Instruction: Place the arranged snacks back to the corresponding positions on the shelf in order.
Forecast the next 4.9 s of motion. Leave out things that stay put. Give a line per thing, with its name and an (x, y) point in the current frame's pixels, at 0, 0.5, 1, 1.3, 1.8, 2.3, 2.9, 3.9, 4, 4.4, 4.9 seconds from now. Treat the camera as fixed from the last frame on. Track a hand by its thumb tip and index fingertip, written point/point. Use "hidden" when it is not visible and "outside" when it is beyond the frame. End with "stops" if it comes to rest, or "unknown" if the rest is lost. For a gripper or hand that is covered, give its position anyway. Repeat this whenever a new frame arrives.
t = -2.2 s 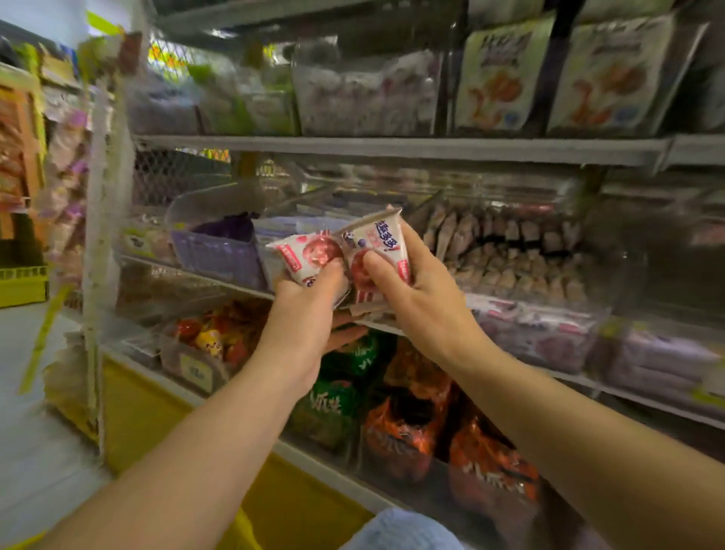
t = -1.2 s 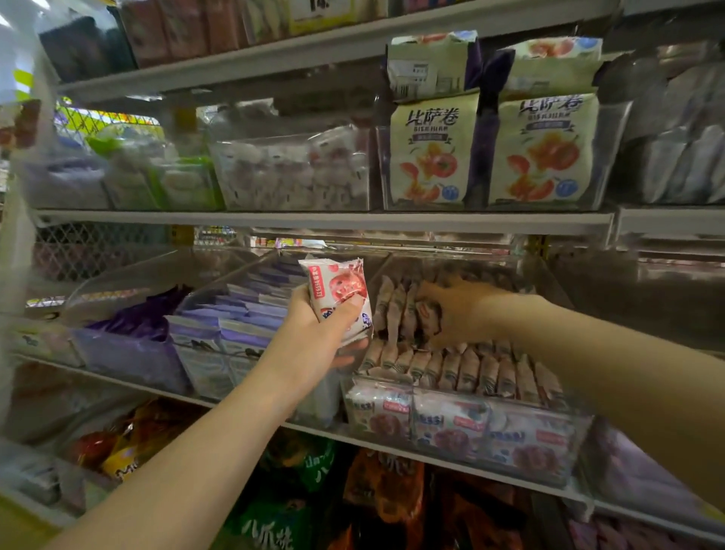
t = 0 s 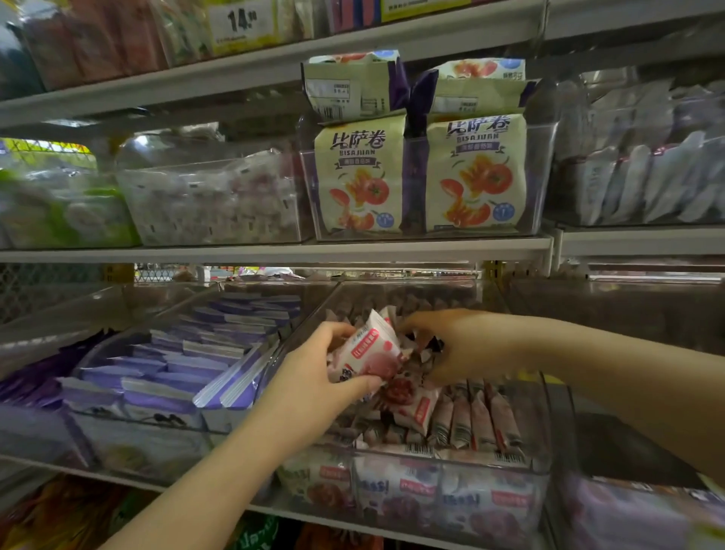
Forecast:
bunch of pink snack packets: (369, 352) (346, 334) (338, 328) (336, 335) (342, 341) (369, 348) (403, 342) hidden hidden hidden hidden
bunch of pink snack packets: (412, 397) (396, 399) (420, 360) (404, 356) (404, 359) (423, 347) (464, 340) (452, 355) (449, 346) (443, 350) (445, 357)
left hand: (383, 381)/(362, 330) (359, 360)/(337, 319) (349, 357)/(329, 313) (348, 363)/(328, 318) (353, 369)/(334, 321) (376, 379)/(365, 329) (421, 354)/(416, 315) (450, 374)/(441, 325) (443, 372)/(438, 328) (419, 368)/(428, 325) (374, 362)/(392, 332)
right hand: (415, 382)/(391, 327) (392, 433)/(400, 392) (418, 352)/(406, 353) (405, 364)/(405, 338) (399, 366)/(397, 341) (429, 351)/(406, 325) (453, 331)/(433, 320) (459, 388)/(419, 325) (448, 364)/(426, 327) (433, 366)/(430, 341) (436, 358)/(412, 322)

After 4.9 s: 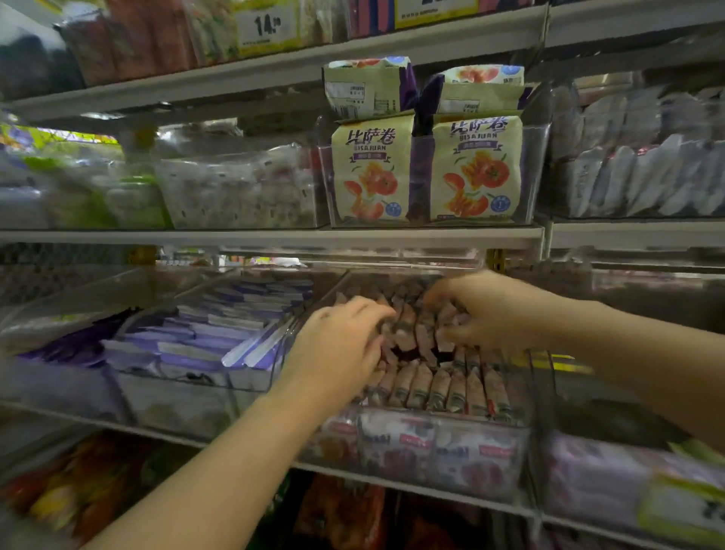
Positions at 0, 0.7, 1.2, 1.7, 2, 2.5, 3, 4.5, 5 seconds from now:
left hand: (382, 331)/(399, 306) outside outside outside outside outside outside outside unknown
right hand: (438, 331)/(418, 299) outside outside outside outside outside outside outside unknown

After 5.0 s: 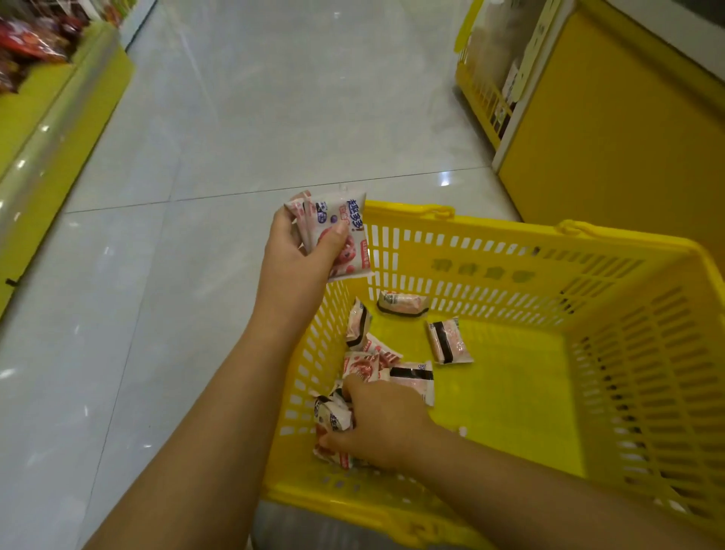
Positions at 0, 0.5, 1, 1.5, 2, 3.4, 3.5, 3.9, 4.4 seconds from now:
stack of pink snack packets: (334, 235) (380, 244) (400, 257) (393, 259) (398, 260) (403, 262) stops
pink snack packet: (341, 237) (385, 245) (404, 260) (398, 262) (402, 262) (407, 264) stops
bunch of pink snack packets: (334, 417) (458, 370) (524, 347) (527, 344) (507, 361) (522, 375) (519, 376) (508, 385) (487, 417)
left hand: (341, 218)/(328, 205) (386, 234)/(378, 211) (407, 247)/(400, 227) (400, 247)/(391, 230) (406, 251)/(396, 232) (409, 252)/(402, 235) stops
right hand: (316, 439)/(344, 396) (453, 367)/(456, 353) (527, 341)/(525, 338) (532, 341)/(541, 330) (513, 363)/(518, 351) (526, 378)/(522, 357) (522, 378)/(524, 357) (507, 388)/(522, 370) (487, 422)/(497, 392)

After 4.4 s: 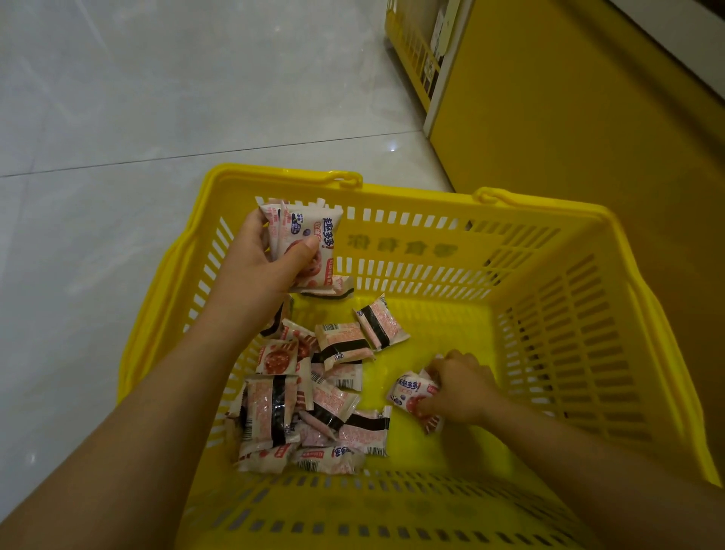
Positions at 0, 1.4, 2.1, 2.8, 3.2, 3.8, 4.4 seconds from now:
stack of pink snack packets: (304, 245) (339, 234) hidden hidden hidden hidden hidden
pink snack packet: (309, 247) (346, 236) hidden hidden hidden hidden hidden
bunch of pink snack packets: (416, 397) (455, 320) hidden hidden hidden hidden hidden
left hand: (312, 232)/(301, 211) (352, 220)/(340, 200) unknown
right hand: (413, 404)/(426, 370) (442, 332)/(465, 285) unknown

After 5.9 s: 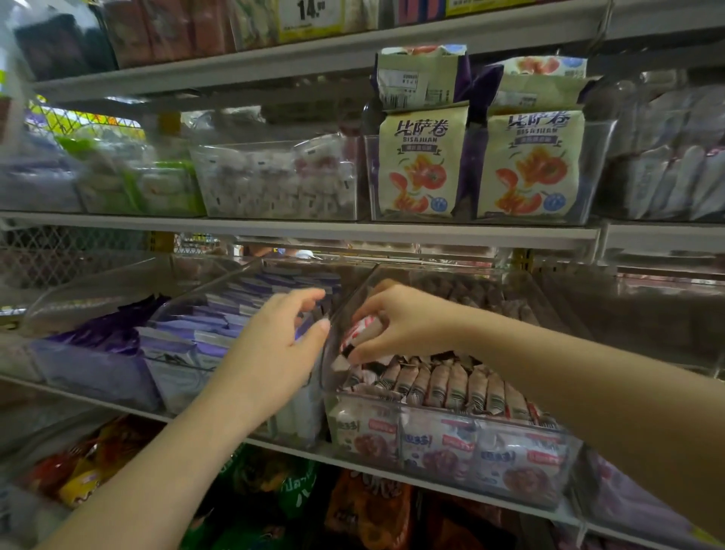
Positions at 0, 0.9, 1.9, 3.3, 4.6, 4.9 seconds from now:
stack of pink snack packets: (360, 338) (372, 343) (382, 336) (370, 331) hidden hidden
left hand: (326, 315)/(325, 280) (359, 356)/(364, 318) (346, 355)/(395, 333) (343, 331)/(355, 314) outside outside
right hand: (348, 356)/(350, 338) (366, 359)/(358, 315) (380, 351)/(361, 295) (367, 346)/(371, 316) outside outside

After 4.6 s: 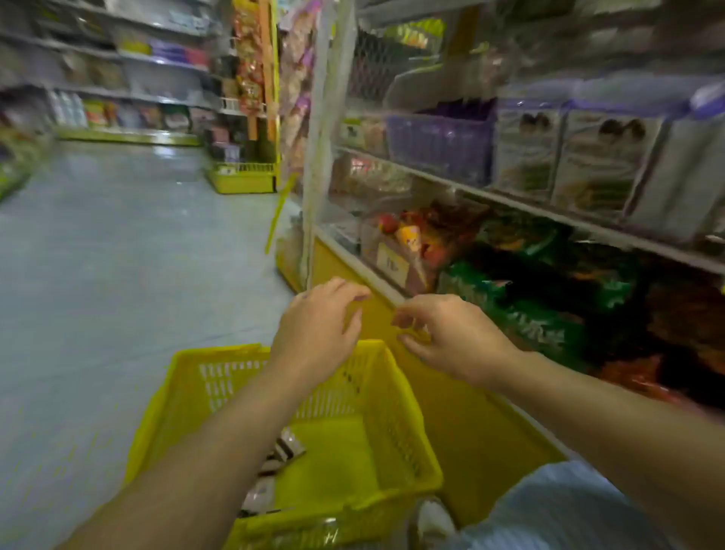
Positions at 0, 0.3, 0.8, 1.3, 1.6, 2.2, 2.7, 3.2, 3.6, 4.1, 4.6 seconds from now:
pink snack packet: hidden (252, 447) (254, 460) (301, 460) (324, 438) (322, 424) (310, 405) (324, 409) (327, 411) (312, 398) (317, 399)
pink snack packet: hidden (208, 510) (208, 510) (217, 507) (222, 504) (272, 415) (282, 409) (278, 401) (276, 397) (272, 406) (284, 404)
left hand: (359, 312)/(370, 297) (253, 394)/(256, 378) (223, 502)/(233, 450) (222, 526)/(242, 456) (226, 520)/(231, 481) (279, 422)/(271, 402) (284, 420)/(287, 394) (275, 401)/(282, 407) (272, 399)/(279, 395) (277, 411)/(280, 409) (287, 414)/(287, 400)
right hand: (397, 333)/(389, 321) (301, 425)/(297, 408) (258, 475)/(250, 441) (299, 455)/(287, 445) (332, 441)/(315, 424) (327, 432)/(316, 429) (304, 404)/(301, 407) (318, 407)/(313, 413) (321, 408)/(316, 415) (310, 392)/(301, 401) (310, 410)/(312, 404)

